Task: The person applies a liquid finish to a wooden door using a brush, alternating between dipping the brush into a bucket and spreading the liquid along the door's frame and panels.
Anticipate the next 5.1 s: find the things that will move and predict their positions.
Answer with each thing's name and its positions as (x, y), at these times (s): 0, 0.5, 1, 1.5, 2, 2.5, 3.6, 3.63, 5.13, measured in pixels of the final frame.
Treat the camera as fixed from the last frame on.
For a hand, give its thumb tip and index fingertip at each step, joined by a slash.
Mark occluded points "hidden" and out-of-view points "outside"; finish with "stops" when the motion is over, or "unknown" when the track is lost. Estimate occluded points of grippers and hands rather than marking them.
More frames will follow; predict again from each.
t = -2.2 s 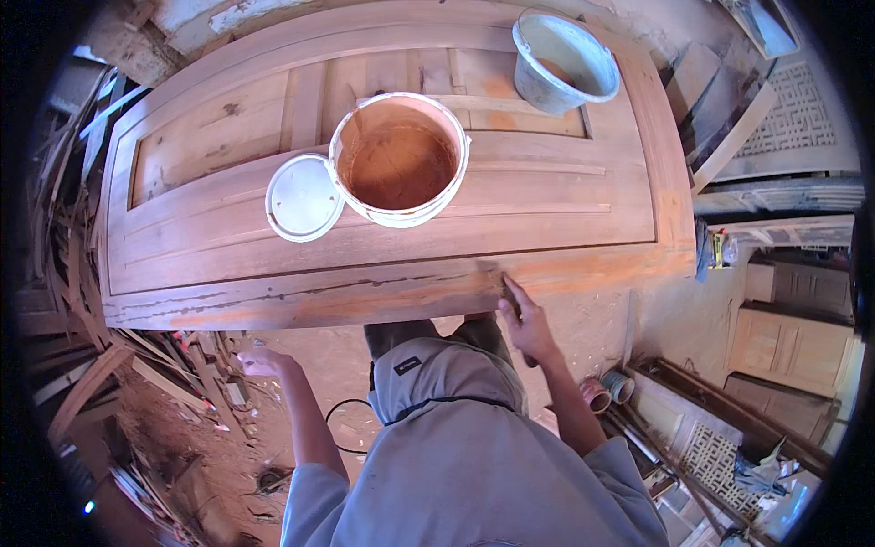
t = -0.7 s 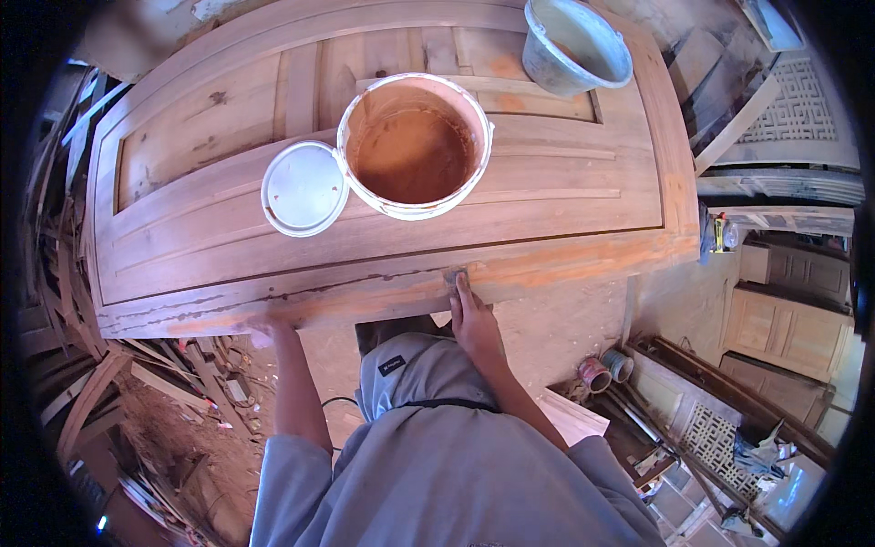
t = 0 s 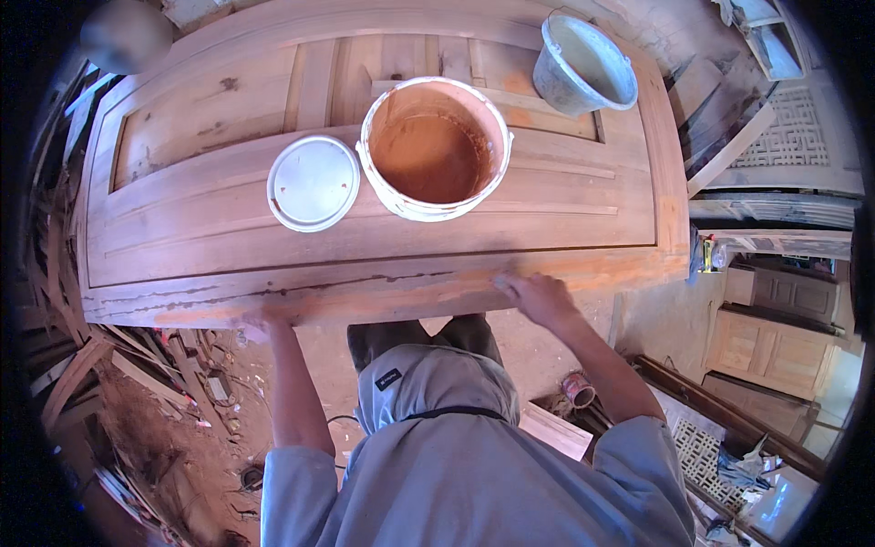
putty knife with dark handle: (520, 289) (463, 296) (474, 299) (472, 302) (526, 277) (523, 334) (546, 342) (547, 345) (481, 170)
left hand: (232, 313)/(254, 318) (230, 314)/(253, 322) (229, 311)/(251, 321) (227, 313)/(251, 322) (230, 320)/(259, 323) (228, 313)/(254, 312) (223, 303)/(246, 292) (223, 305)/(245, 293) (249, 350)/(266, 341)
right hand: (507, 291)/(504, 277) (456, 306)/(461, 281) (467, 309)/(471, 284) (466, 311)/(458, 286) (519, 281)/(509, 269) (531, 323)/(522, 335) (547, 342)/(540, 338) (549, 339)/(538, 339) (505, 215)/(493, 169)

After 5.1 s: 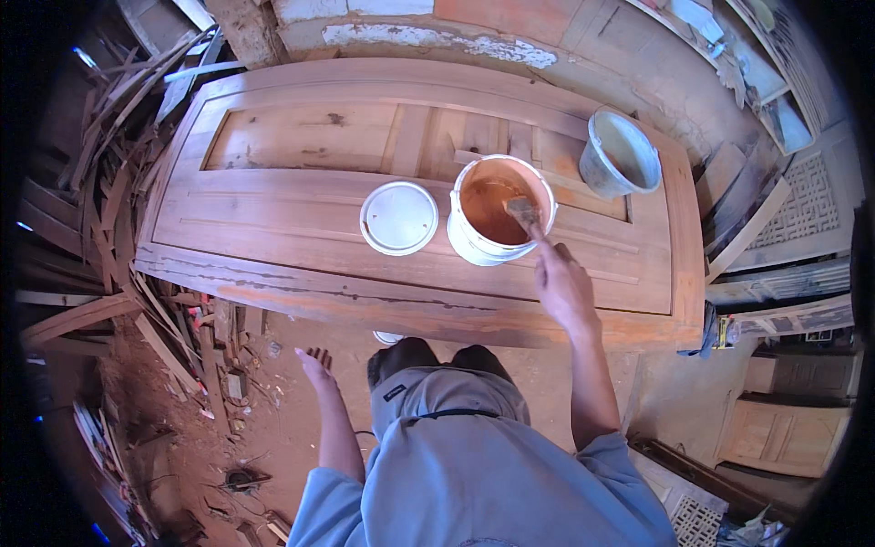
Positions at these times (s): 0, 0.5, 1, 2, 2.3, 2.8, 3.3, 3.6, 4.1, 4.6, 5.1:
putty knife with dark handle: (533, 227) (542, 237) (563, 252) (528, 230) (545, 222) (524, 221) (510, 211) (520, 229) (529, 217) (529, 234) (539, 227)
left hand: (294, 349)/(310, 347) (257, 309)/(274, 308) (253, 311)/(270, 315) (253, 301)/(275, 309) (258, 300)/(278, 305) (250, 298)/(273, 306) stops
right hand: (546, 261)/(542, 227) (555, 267)/(549, 242) (583, 272)/(575, 251) (524, 238)/(530, 240) (551, 216)/(551, 238) (523, 241)/(536, 235) (505, 217)/(507, 217) (516, 234)/(518, 238) (540, 228)/(533, 237) (527, 248)/(539, 244) (534, 250)/(544, 235)

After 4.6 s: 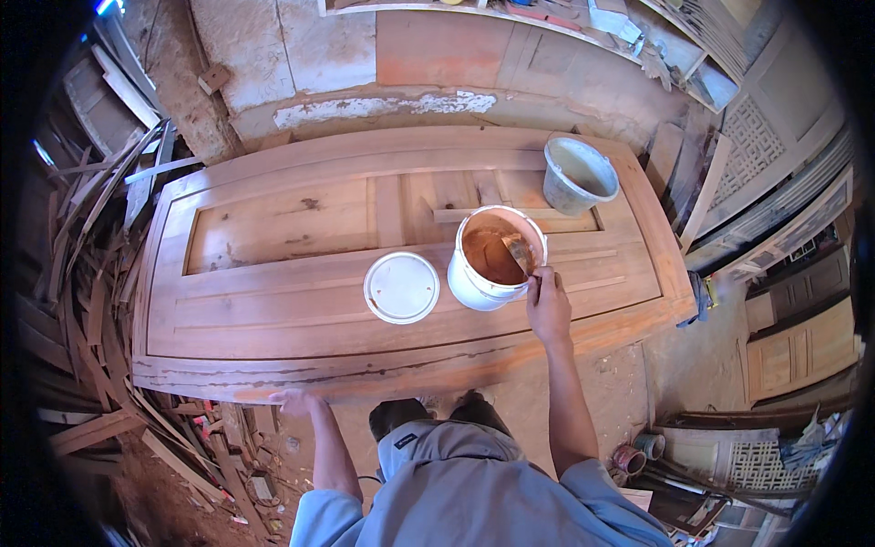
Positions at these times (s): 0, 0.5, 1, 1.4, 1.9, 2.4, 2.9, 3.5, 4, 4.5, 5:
putty knife with dark handle: (528, 268) (534, 260) (545, 366) (519, 367) (516, 369) (503, 370) (494, 374) (484, 375) (471, 371) (472, 376) (535, 351)
right hand: (529, 281)/(538, 275) (535, 281)/(540, 265) (547, 361)/(543, 347) (520, 378)/(523, 355) (512, 372)/(515, 355) (500, 374)/(502, 360) (489, 381)/(490, 363) (480, 382)/(481, 363) (467, 383)/(469, 362) (469, 383)/(467, 372) (534, 358)/(526, 354)

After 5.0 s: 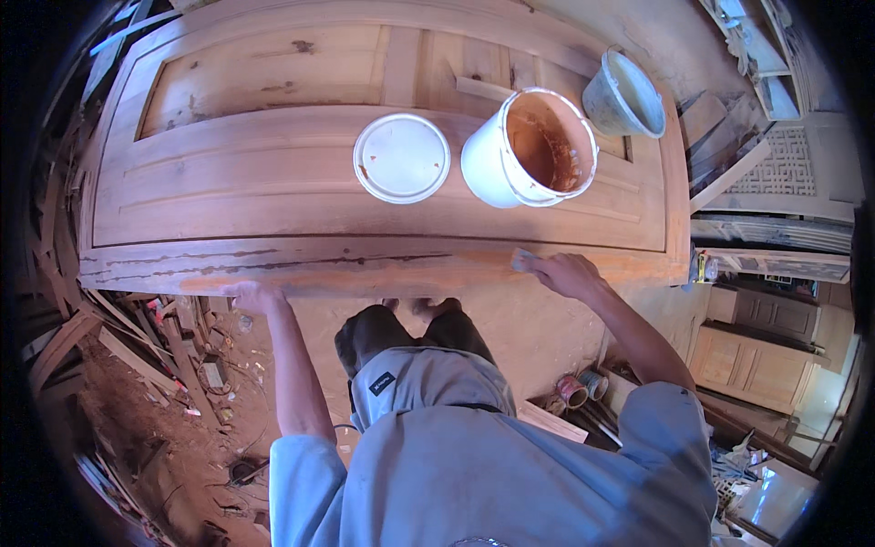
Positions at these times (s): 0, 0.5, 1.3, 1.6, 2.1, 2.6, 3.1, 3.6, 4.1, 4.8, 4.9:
putty knife with dark handle: (539, 267) (501, 300) (446, 278) (443, 279) (429, 287) (416, 289) (450, 267) (469, 300) (412, 287) (397, 288) (400, 287)
left hand: (219, 291)/(241, 287) (185, 286)/(216, 290) unknown
right hand: (537, 275)/(527, 268) (498, 298)/(496, 278) (438, 290)/(447, 263) (433, 291)/(442, 262) (420, 298)/(427, 267) (405, 301)/(413, 269) (449, 281)/(437, 264) (456, 291)/(455, 264) (404, 294)/(411, 266) (388, 292)/(396, 264) (390, 294)/(397, 267)

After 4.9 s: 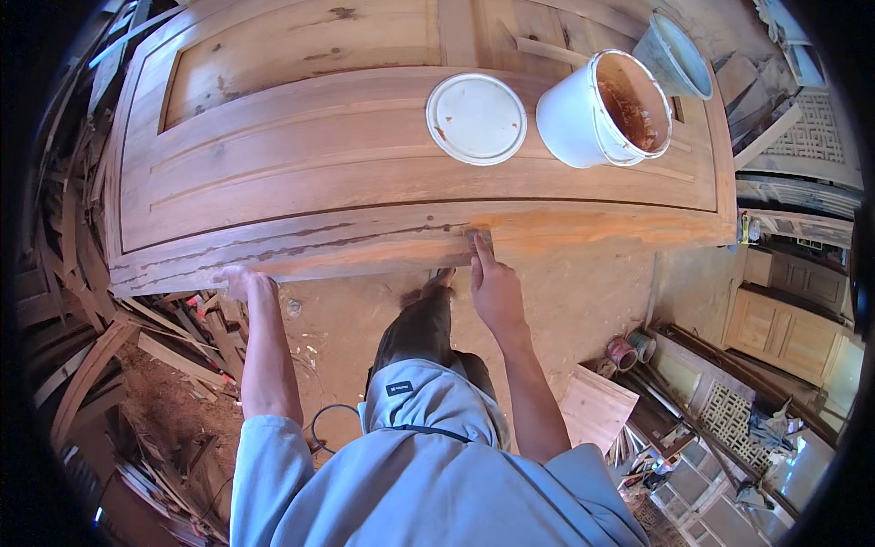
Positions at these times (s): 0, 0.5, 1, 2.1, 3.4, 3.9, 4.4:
putty knife with dark handle: (483, 253) (468, 258) (460, 240) (459, 261) (448, 237) (470, 254) (427, 262)
right hand: (473, 261)/(478, 233) (458, 263)/(464, 235) (462, 258)/(450, 232) (449, 271)/(453, 239) (447, 253)/(426, 238) (468, 262)/(466, 232) (418, 278)/(423, 246)

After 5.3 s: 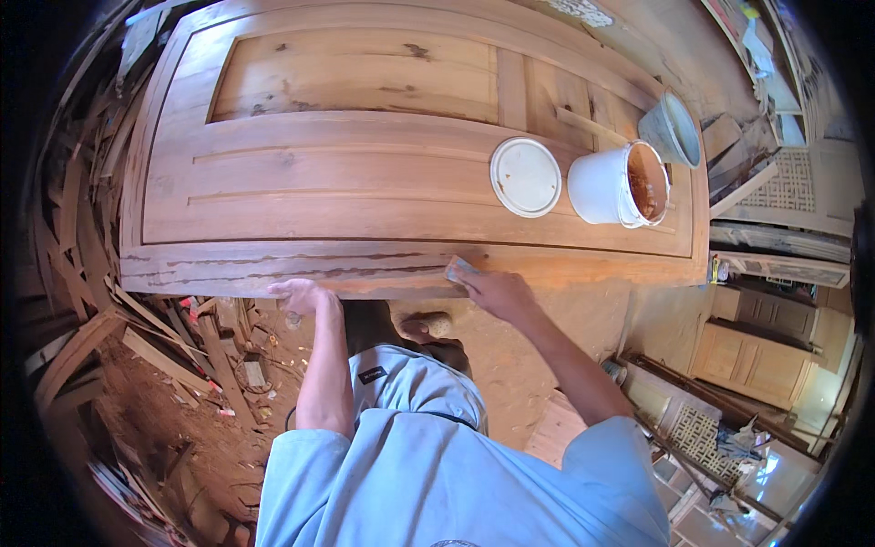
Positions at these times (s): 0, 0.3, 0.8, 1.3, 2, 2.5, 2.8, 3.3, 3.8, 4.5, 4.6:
putty knife with dark handle: (473, 278) (515, 272) (487, 278) (488, 267) (496, 292) (530, 270) (562, 336) (598, 317) (588, 290) (575, 304) (583, 313)
left hand: (264, 289)/(296, 289) (268, 282)/(303, 288) (269, 274)/(302, 286) (267, 275)/(294, 288) (267, 280)/(301, 292) (267, 280)/(301, 291) (272, 279)/(297, 289) (256, 282)/(267, 282) (429, 314)/(420, 310) (442, 337)/(429, 332) (441, 335)/(428, 330)
right hand: (469, 288)/(457, 269) (517, 278)/(504, 264) (480, 285)/(489, 261) (495, 277)/(486, 260) (494, 293)/(491, 270) (527, 269)/(524, 252) (573, 325)/(565, 320) (609, 308)/(595, 314) (591, 288)/(581, 288) (576, 306)/(576, 303) (581, 314)/(584, 310)

